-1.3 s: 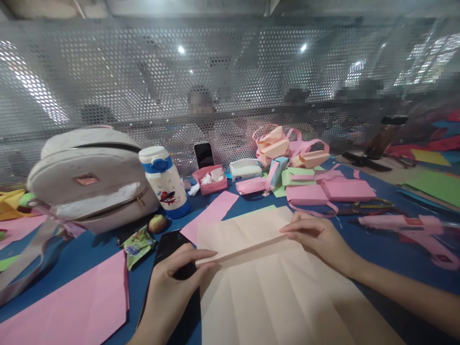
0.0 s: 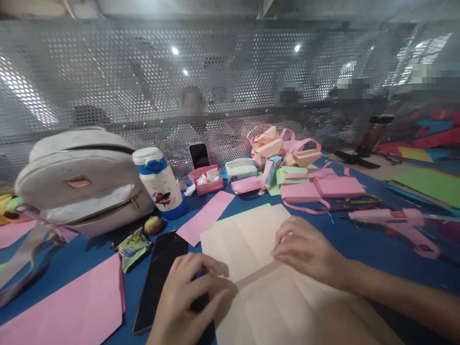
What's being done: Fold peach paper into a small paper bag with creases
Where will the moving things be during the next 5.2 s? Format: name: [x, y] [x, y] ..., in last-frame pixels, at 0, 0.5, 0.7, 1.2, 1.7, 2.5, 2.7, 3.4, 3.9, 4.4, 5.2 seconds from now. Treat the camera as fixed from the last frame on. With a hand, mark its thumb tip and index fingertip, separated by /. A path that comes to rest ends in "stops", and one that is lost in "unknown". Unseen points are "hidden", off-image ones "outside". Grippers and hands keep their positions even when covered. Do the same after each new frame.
creased peach paper sheet: [263, 284] [266, 288] [266, 290] [272, 292] [282, 296] [289, 328] [292, 327] [287, 309] [309, 320] [301, 327] [277, 286]
left hand: [222, 282]/[231, 285] [251, 324]/[257, 292] [253, 333]/[255, 294] [229, 312]/[230, 289] [233, 294]/[236, 248] [249, 265]/[243, 244] [249, 259]/[243, 240] [251, 302]/[242, 295] [247, 317]/[276, 306] [247, 324]/[271, 307] [242, 245]/[238, 268]
right hand: [279, 254]/[274, 257] [274, 279]/[262, 272] [274, 290]/[260, 275] [302, 259]/[310, 266] [283, 241]/[274, 225] [309, 255]/[295, 243] [315, 280]/[313, 271] [313, 279]/[306, 274] [314, 257]/[303, 269] [313, 322]/[277, 257] [344, 212]/[294, 220]

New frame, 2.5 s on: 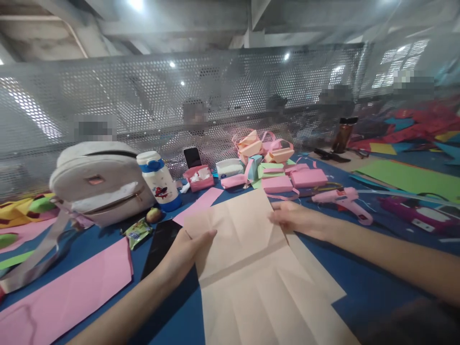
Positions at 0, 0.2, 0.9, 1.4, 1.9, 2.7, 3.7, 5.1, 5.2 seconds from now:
creased peach paper sheet: [248, 268] [250, 268] [253, 263] [264, 265] [257, 268] [240, 241] [245, 226] [265, 276] [265, 274]
left hand: [221, 228]/[221, 220] [221, 224]/[221, 217] [225, 259]/[221, 257] [222, 268]/[242, 258] [218, 266]/[237, 256] [217, 216]/[216, 236] [223, 236]/[216, 216] [234, 242]/[240, 225] [235, 241]/[240, 233]
right hand: [264, 220]/[261, 218] [267, 237]/[272, 236] [274, 243]/[271, 242] [274, 226]/[266, 236] [267, 266]/[249, 230] [285, 189]/[259, 200] [272, 216]/[264, 203] [259, 232]/[260, 234] [256, 232]/[262, 236]

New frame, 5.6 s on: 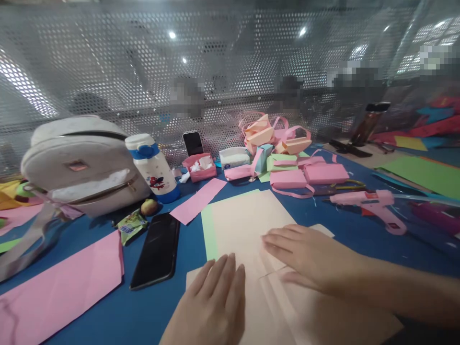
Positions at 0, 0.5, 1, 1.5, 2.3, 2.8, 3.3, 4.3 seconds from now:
creased peach paper sheet: [277, 297] [276, 298] [279, 299] [279, 312] [232, 216] [238, 251] [242, 255] [259, 278]
left hand: [236, 289]/[247, 268] [231, 341]/[229, 273] [223, 303]/[222, 278] [262, 277]/[248, 263] [214, 219]/[223, 215] outside/[316, 337] [253, 297]/[264, 288] [241, 287]/[248, 266]
right hand: [276, 279]/[262, 248] [302, 307]/[274, 239] [297, 269]/[286, 238] [273, 285]/[265, 255] [261, 214]/[258, 177] [265, 213]/[264, 219] [246, 225]/[237, 213] [250, 286]/[233, 246]

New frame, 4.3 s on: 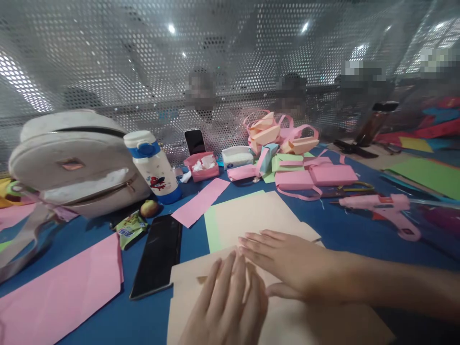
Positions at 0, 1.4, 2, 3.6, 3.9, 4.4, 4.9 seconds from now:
creased peach paper sheet: [270, 287] [259, 293] [264, 292] [261, 275] [258, 287] [257, 278] [256, 278]
left hand: [251, 298]/[258, 275] [240, 312]/[250, 281] [249, 310]/[254, 282] outside/[232, 288] outside/[232, 285] unknown
right hand: [261, 297]/[240, 251] [196, 300]/[181, 264] [190, 267]/[180, 269] [279, 279]/[274, 220] [259, 336]/[233, 260] [302, 274]/[285, 228] [288, 277]/[279, 228]

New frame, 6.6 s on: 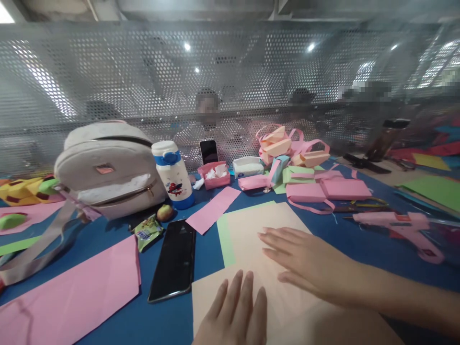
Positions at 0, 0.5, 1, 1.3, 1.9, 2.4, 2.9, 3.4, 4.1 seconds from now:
creased peach paper sheet: [272, 289] [270, 287] [277, 286] [282, 286] [274, 291] [268, 288] [273, 299] [279, 285] [269, 278]
right hand: [275, 281]/[257, 258] [270, 286]/[260, 253] [300, 251]/[299, 233] [298, 242]/[301, 230] [273, 280]/[254, 235] [269, 263]/[250, 254] [274, 288]/[269, 282] [284, 231]/[292, 256] [279, 230]/[297, 258]

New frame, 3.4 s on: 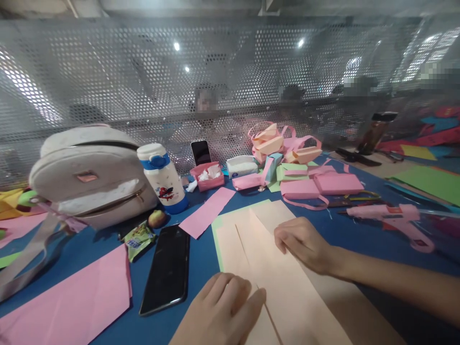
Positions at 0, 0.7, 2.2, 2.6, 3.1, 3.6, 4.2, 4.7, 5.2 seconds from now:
creased peach paper sheet: [275, 287] [264, 281] [276, 264] [271, 260] [267, 266] [267, 267] [264, 274] [265, 273] [267, 272]
left hand: [258, 318]/[262, 291] [256, 317]/[257, 294] [224, 270]/[219, 253] [227, 277]/[220, 272] [222, 266]/[217, 250] [226, 270]/[227, 271] [224, 269]/[233, 261] [225, 272]/[236, 254] [227, 274]/[237, 257]
right hand: [278, 231]/[287, 256] [274, 231]/[293, 258] [289, 221]/[299, 240] [286, 219]/[295, 237] [291, 223]/[299, 243] [290, 231]/[298, 250] [271, 236]/[265, 220] [272, 231]/[268, 220] [273, 225]/[269, 216]

